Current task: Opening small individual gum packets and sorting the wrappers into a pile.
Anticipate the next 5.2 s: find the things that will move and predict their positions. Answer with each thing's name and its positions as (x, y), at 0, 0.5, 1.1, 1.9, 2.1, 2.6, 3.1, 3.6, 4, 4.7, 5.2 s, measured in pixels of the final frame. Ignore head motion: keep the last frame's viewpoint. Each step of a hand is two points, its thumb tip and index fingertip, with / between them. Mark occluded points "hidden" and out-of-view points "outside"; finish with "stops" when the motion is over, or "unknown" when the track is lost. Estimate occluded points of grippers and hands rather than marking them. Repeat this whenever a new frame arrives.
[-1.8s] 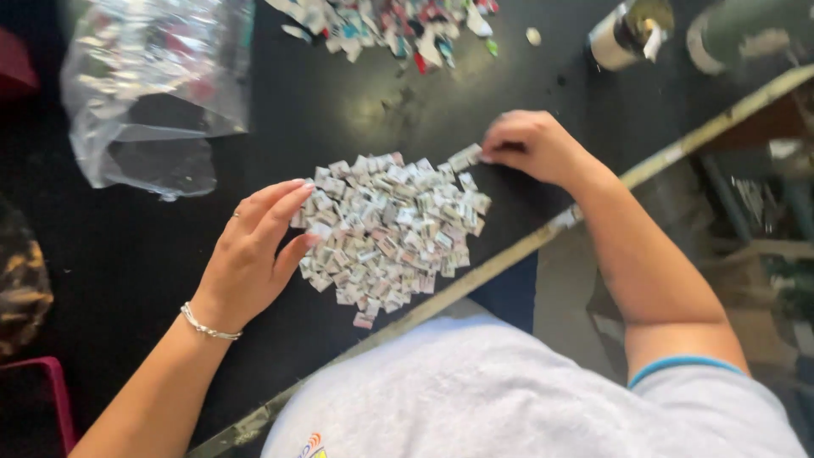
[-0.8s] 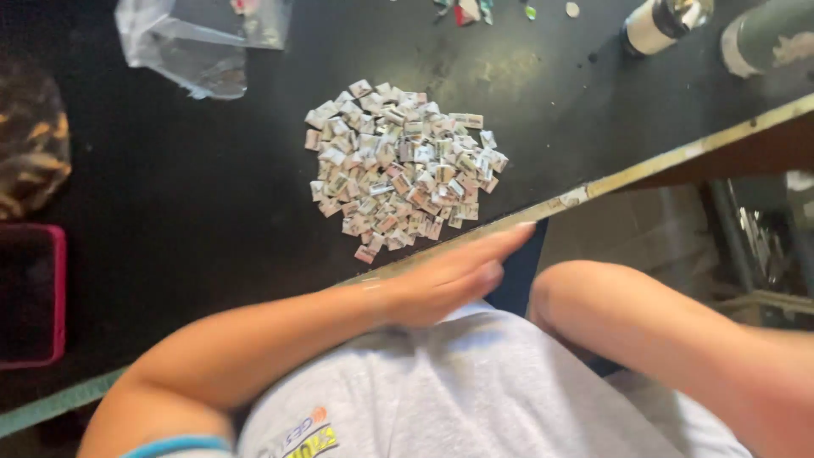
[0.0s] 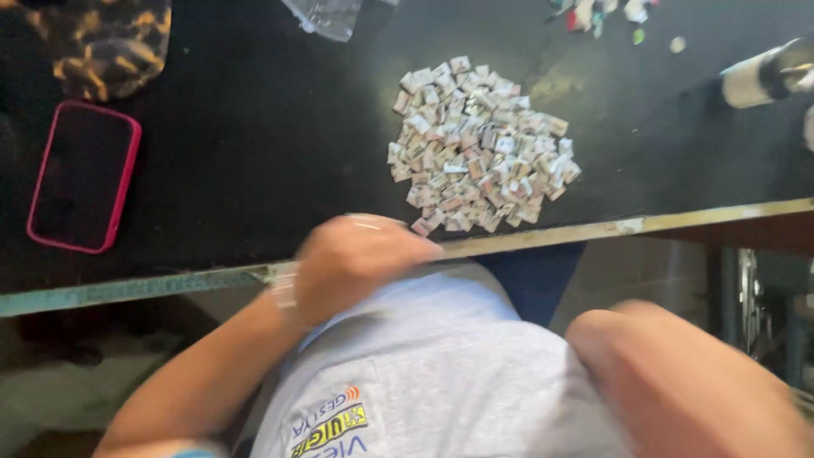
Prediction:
teal edging tape strip: hidden (284, 280) (332, 297) (541, 254) (538, 248) (534, 255) (518, 252) stops
clear plastic bag of gum packs: (328, 15) (328, 15) (328, 15) (328, 15) (328, 15) (328, 15) (328, 15) outside outside outside outside
left hand: (404, 264)/(430, 258) (246, 288)/(257, 276) (314, 276)/(319, 224) (450, 262)/(476, 249) (455, 273)/(474, 244) (441, 246)/(473, 235) (459, 242)/(468, 214) outside outside outside outside
right hand: (560, 347)/(538, 336) (393, 307)/(375, 274) (345, 343)/(337, 320) (633, 257)/(615, 271) (636, 237)/(631, 260) (630, 223)/(654, 255) (480, 225)/(515, 135) (513, 193)/(529, 130) (516, 114)/(518, 83) (530, 34)/(530, 33) (519, 43)/(518, 43)

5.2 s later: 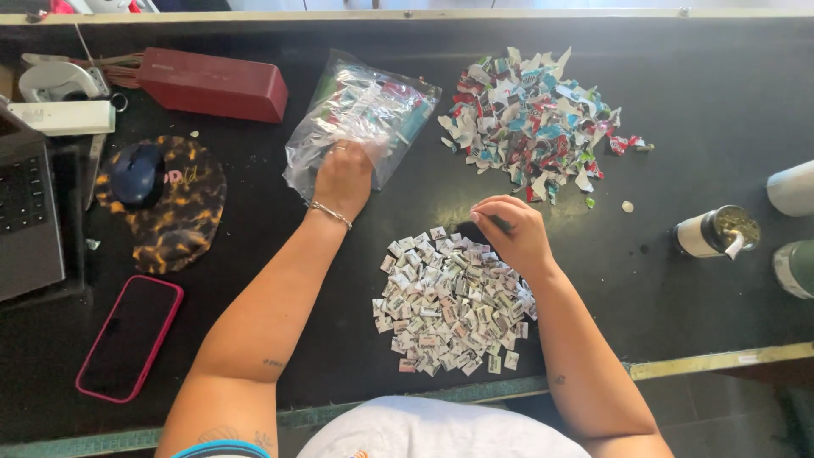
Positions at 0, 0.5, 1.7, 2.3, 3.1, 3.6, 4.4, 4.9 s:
red gum pack: hidden hidden (453, 234) (455, 233) (492, 216) (511, 201) (496, 227) (497, 222)
left hand: (364, 158)/(359, 162) (368, 155)/(360, 163) (449, 220)/(452, 216) (446, 225)/(442, 233) (463, 187)/(465, 188) (513, 142)/(515, 145) (482, 197)/(486, 205) (488, 198)/(485, 197)
right hand: (472, 215)/(472, 215) (471, 220)/(470, 219) (461, 233)/(453, 225) (449, 239)/(449, 231) (504, 211)/(482, 204) (523, 188)/(502, 180) (500, 202)/(482, 213) (501, 210)/(486, 232)

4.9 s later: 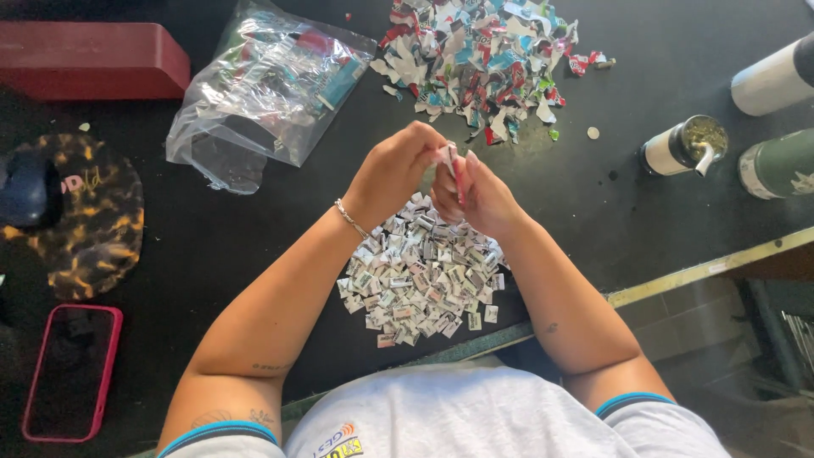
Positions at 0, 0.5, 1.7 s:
red gum pack: (455, 176) (444, 164) (477, 149)
left hand: (441, 151)/(437, 150) (427, 142)/(432, 132) (435, 96)/(451, 93)
right hand: (459, 161)/(447, 187) (452, 156)/(431, 163) (481, 132)/(479, 168)

